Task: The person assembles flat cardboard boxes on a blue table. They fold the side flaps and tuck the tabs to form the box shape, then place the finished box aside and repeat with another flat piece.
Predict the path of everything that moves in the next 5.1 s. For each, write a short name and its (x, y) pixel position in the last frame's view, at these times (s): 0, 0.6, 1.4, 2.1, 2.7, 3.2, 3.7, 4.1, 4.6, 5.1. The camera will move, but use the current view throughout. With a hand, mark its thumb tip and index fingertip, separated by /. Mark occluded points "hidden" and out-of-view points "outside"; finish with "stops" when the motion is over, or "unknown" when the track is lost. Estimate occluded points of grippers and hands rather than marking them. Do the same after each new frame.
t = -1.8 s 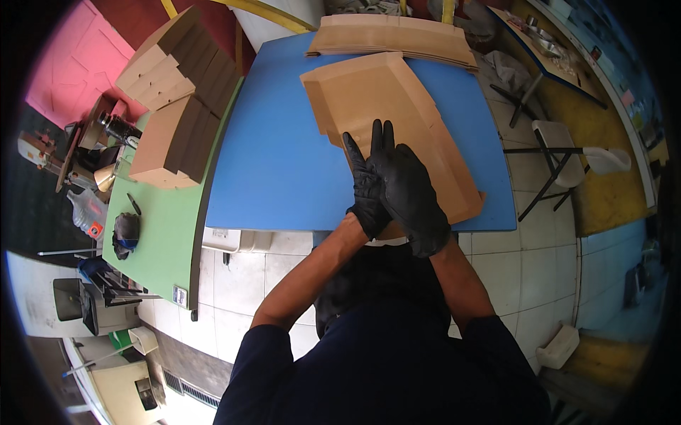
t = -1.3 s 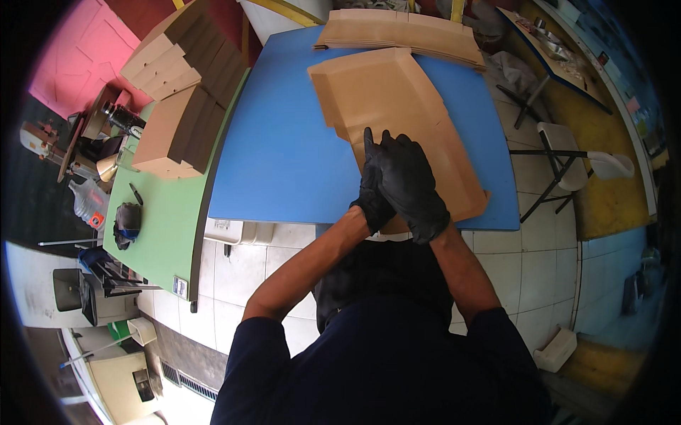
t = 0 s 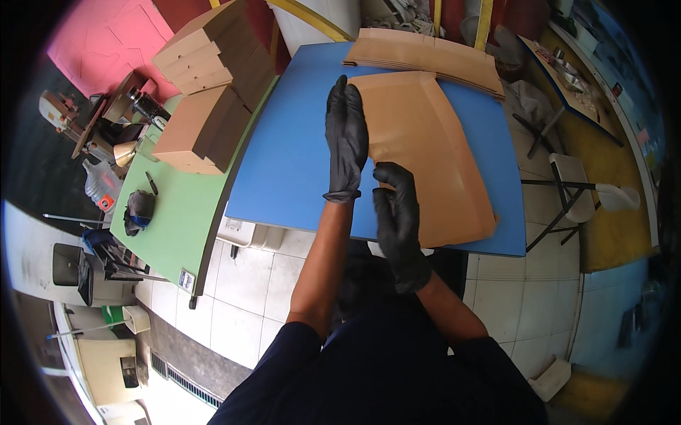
left hand: (346, 89)/(349, 81) (272, 102)/(302, 49) (265, 113)/(300, 66) (204, 140)/(245, 70) (191, 148)/(221, 74) unknown
right hand: (373, 192)/(369, 173) (364, 143)/(355, 145) (368, 169)/(361, 170) (234, 120)/(243, 78) (233, 107)/(251, 48) (201, 125)/(209, 70) (330, 207)/(322, 205) (425, 266)/(428, 252) (431, 297)/(456, 281) (509, 232)/(517, 220)

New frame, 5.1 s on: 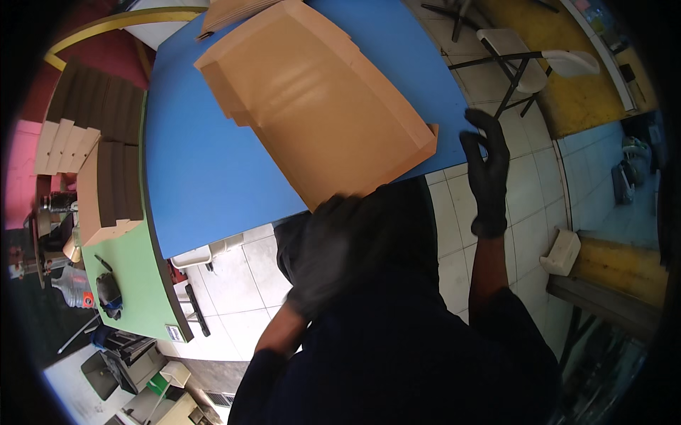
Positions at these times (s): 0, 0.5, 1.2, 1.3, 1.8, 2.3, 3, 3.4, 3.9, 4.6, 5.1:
partly folded brown cardboard box: (312, 101) (261, 114) (249, 125) (247, 124) (253, 129) (252, 129) (247, 128) (234, 121) (256, 158) (267, 148) (272, 143)
left hand: (383, 228)/(377, 211) (351, 218)/(347, 211) (309, 205)/(303, 215) (313, 199)/(304, 210) (291, 199)/(287, 210) (289, 207)/(288, 207) (295, 208)/(295, 197) (278, 193)/(273, 182) (290, 231)/(275, 192) (333, 184)/(337, 178) (359, 155)/(366, 148)
right hand: (457, 137)/(461, 119) (382, 174)/(377, 150) (337, 198)/(332, 181) (331, 203)/(327, 181) (312, 210)/(311, 185) (309, 204)/(311, 178) (302, 198)/(304, 170) (298, 230)/(287, 208) (400, 147)/(377, 127) (395, 150)/(397, 144) (395, 147)/(400, 124)

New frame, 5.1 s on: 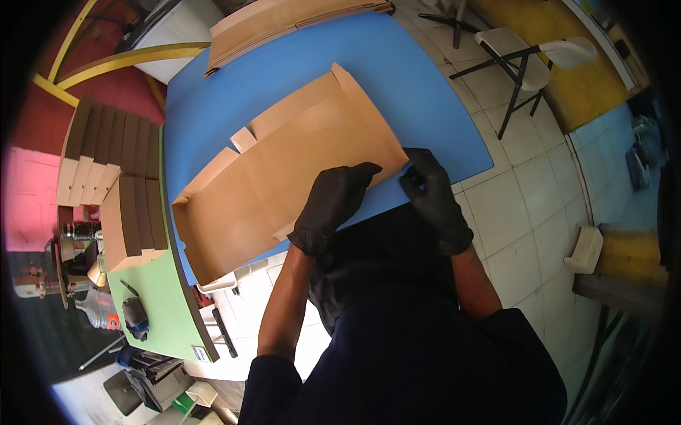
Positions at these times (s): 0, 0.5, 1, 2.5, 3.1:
partly folded brown cardboard box: (282, 175) (281, 174) (286, 171) (284, 172) (294, 155)
left hand: (366, 180)/(373, 172) (406, 160)/(397, 161) (391, 149)/(385, 156) (397, 165)/(391, 162) (317, 270)/(325, 256)
right hand: (400, 169)/(403, 145) (394, 167)/(402, 149) (398, 166)/(407, 155) (433, 156)/(436, 144) (421, 171)/(419, 157)

